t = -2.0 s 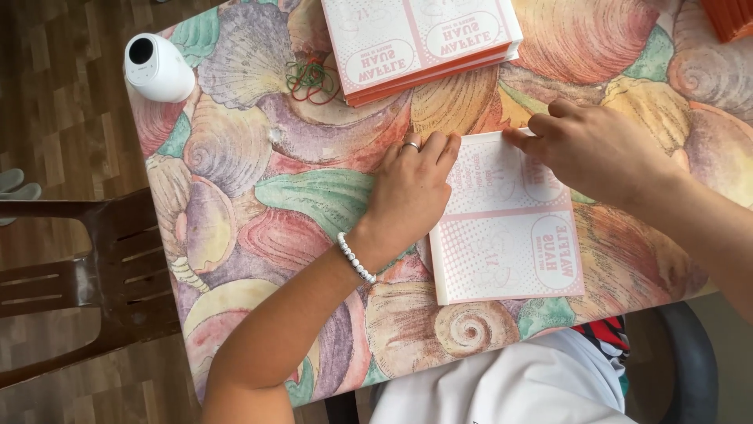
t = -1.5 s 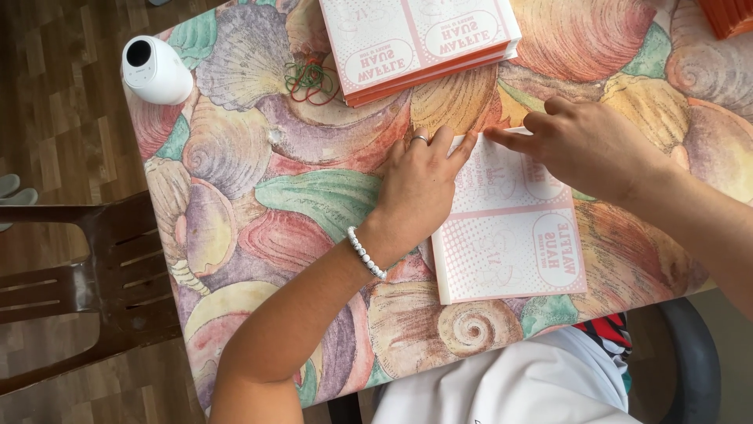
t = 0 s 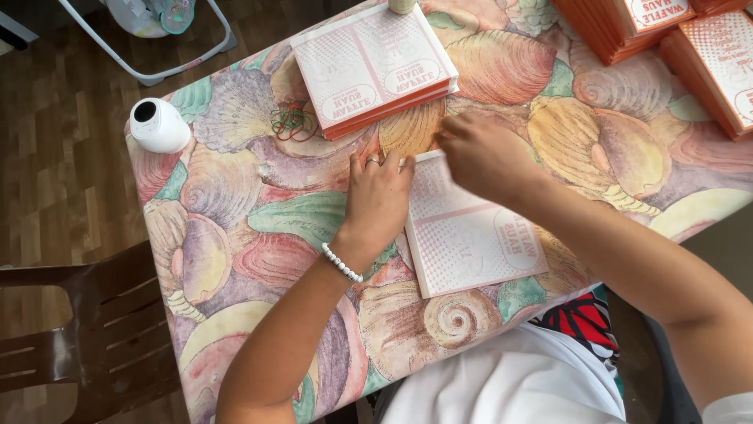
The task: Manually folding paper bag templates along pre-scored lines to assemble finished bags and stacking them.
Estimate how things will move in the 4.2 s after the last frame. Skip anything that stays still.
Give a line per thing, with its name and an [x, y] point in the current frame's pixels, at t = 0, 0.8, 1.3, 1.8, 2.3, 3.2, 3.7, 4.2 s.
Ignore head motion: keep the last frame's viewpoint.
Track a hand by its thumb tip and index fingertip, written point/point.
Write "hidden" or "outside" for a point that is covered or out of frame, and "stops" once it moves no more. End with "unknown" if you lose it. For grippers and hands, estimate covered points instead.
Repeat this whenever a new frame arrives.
orange and white Waffle Haus paper bag template: [471, 216] [470, 216] [472, 164] [471, 127] [470, 153] [464, 142] [470, 146] [470, 152]
left hand: [397, 182]/[409, 162] [409, 165]/[398, 160] [394, 111]/[387, 118] [412, 138]/[410, 130] [407, 126]/[397, 122] [432, 129]/[425, 110] [445, 142]/[435, 122] [440, 144]/[432, 126]
right hand: [453, 151]/[451, 154] [494, 148]/[500, 151] [484, 139]/[485, 132] [497, 129]/[501, 102] [507, 133]/[498, 125] [448, 144]/[449, 79] [462, 133]/[473, 103] [478, 137]/[485, 113]

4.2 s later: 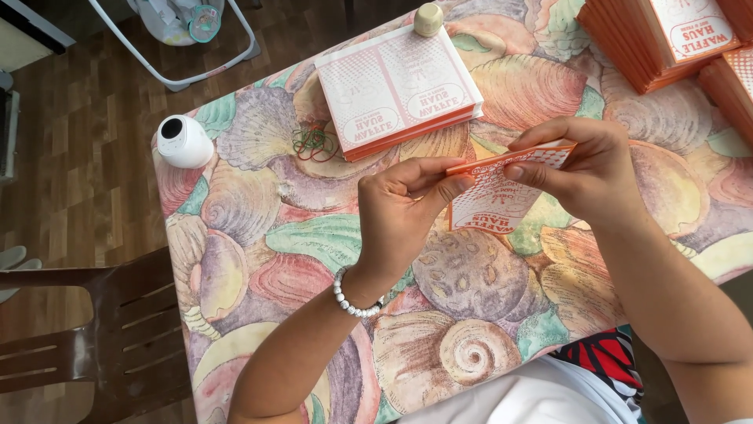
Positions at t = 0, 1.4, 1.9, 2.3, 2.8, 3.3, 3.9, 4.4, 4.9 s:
orange and white Waffle Haus paper bag template: [500, 191] [484, 199] [459, 214] [481, 208] [503, 208] [518, 223] [507, 185] [525, 191] [523, 191]
left hand: [470, 184]/[462, 164] [463, 176]/[454, 160] [456, 171]/[446, 161] [455, 170]/[446, 163] [462, 180]/[460, 165] [459, 172]/[463, 170] [440, 189]/[439, 179] [476, 217]/[485, 189] [467, 226]/[485, 186]
right hand: [508, 173]/[516, 149] [507, 177]/[520, 165] [505, 212]/[499, 173] [551, 210]/[545, 132] [558, 168]/[569, 151] [520, 143]/[523, 137] [458, 213]/[470, 212] [493, 234]/[492, 229] [518, 229]/[516, 227]

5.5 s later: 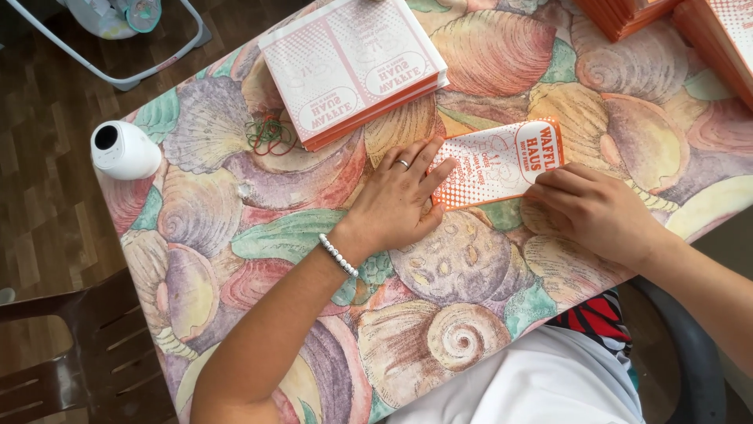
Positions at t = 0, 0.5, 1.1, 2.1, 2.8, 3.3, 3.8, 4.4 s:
orange and white Waffle Haus paper bag template: [494, 164] [493, 155] [492, 163] [488, 164] [494, 169] [602, 88] outside hidden
orange and white Waffle Haus paper bag template: [351, 64] [351, 64] [351, 64] [351, 64] [351, 64] [351, 64] [351, 64] [338, 46]
left hand: [444, 207]/[453, 162] [443, 205]/[453, 157] [441, 208]/[453, 161] [448, 208]/[454, 158] [442, 212]/[460, 159] [368, 116]/[351, 94] [324, 123]/[328, 109] [315, 106]/[304, 96]
right hand: [544, 204]/[528, 190] [489, 205]/[472, 200] [549, 208]/[535, 188] [521, 212]/[504, 196] [473, 128]/[473, 127] unknown

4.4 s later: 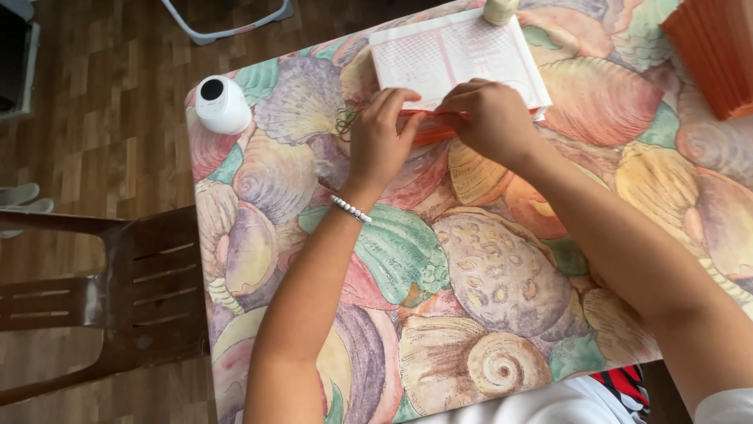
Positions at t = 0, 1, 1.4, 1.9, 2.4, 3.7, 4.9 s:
orange and white Waffle Haus paper bag template: [456, 61] [460, 68] [459, 64] [458, 64] [463, 62] [446, 110] [505, 124]
left hand: [424, 112]/[418, 100] [419, 115]/[419, 115] [422, 110]/[420, 104] [423, 105]/[422, 102] [442, 130]/[442, 103] [380, 84]/[379, 69] [421, 144]/[421, 131]
right hand: [442, 111]/[436, 115] [453, 93]/[468, 83] [446, 115]/[442, 108] [438, 118]/[441, 113] [462, 81]/[468, 90] unknown

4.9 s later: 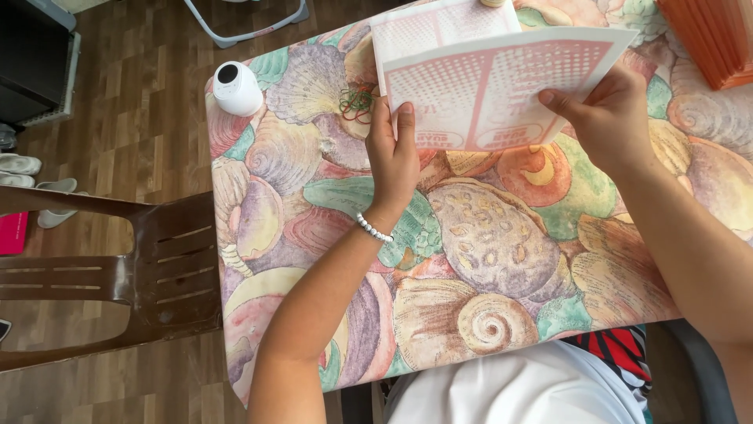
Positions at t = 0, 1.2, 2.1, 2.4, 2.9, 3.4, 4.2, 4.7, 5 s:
orange and white Waffle Haus paper bag template: [488, 92] [487, 94] [485, 88] [472, 96] [505, 215] [506, 208] stops
left hand: [407, 107]/[407, 97] [408, 118]/[412, 120] [412, 119]/[403, 94] [411, 119]/[409, 101] [418, 203]/[416, 189] [427, 167]/[430, 160] [425, 168]/[429, 166] [438, 163]/[427, 174] [424, 169]/[421, 183]
right hand: [540, 96]/[548, 73] [533, 107]/[540, 106] [549, 83]/outside [470, 51]/[485, 25] [489, 131]/[483, 134] [476, 154]/[475, 151] [492, 160]/[473, 158] [483, 169]/[472, 163] [486, 166]/[460, 161]

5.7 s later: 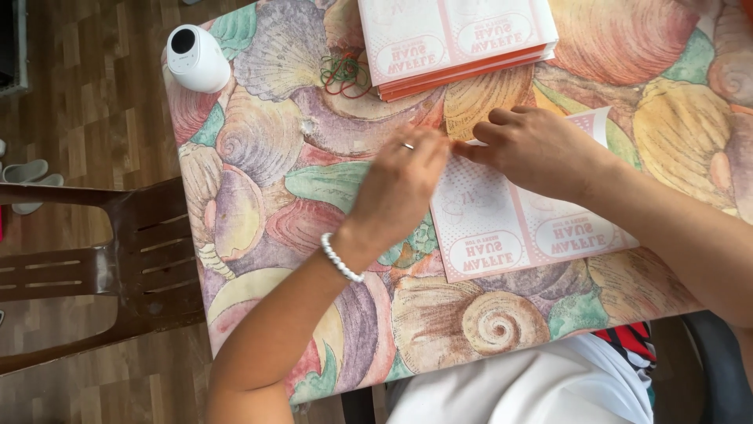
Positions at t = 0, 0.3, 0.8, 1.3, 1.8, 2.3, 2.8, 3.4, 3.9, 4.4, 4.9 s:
left hand: [427, 156]/[438, 144] [451, 178]/[463, 145] [452, 172]/[470, 142] [461, 177]/[466, 153] [466, 163]/[493, 135] [476, 171]/[489, 148] [497, 171]/[502, 145] [501, 162]/[517, 131] [434, 179]/[458, 148] [436, 173]/[452, 153] [528, 171]/[513, 121]
right hand: [490, 148]/[476, 152] [510, 139]/[510, 144] [508, 147]/[505, 149] [533, 145]/[507, 138] [544, 141]/[515, 137] [558, 140]/[529, 132] [571, 134]/[552, 128] [615, 130]/[588, 121] [583, 134]/[564, 131] [535, 142]/[531, 146] [599, 118]/[578, 121]

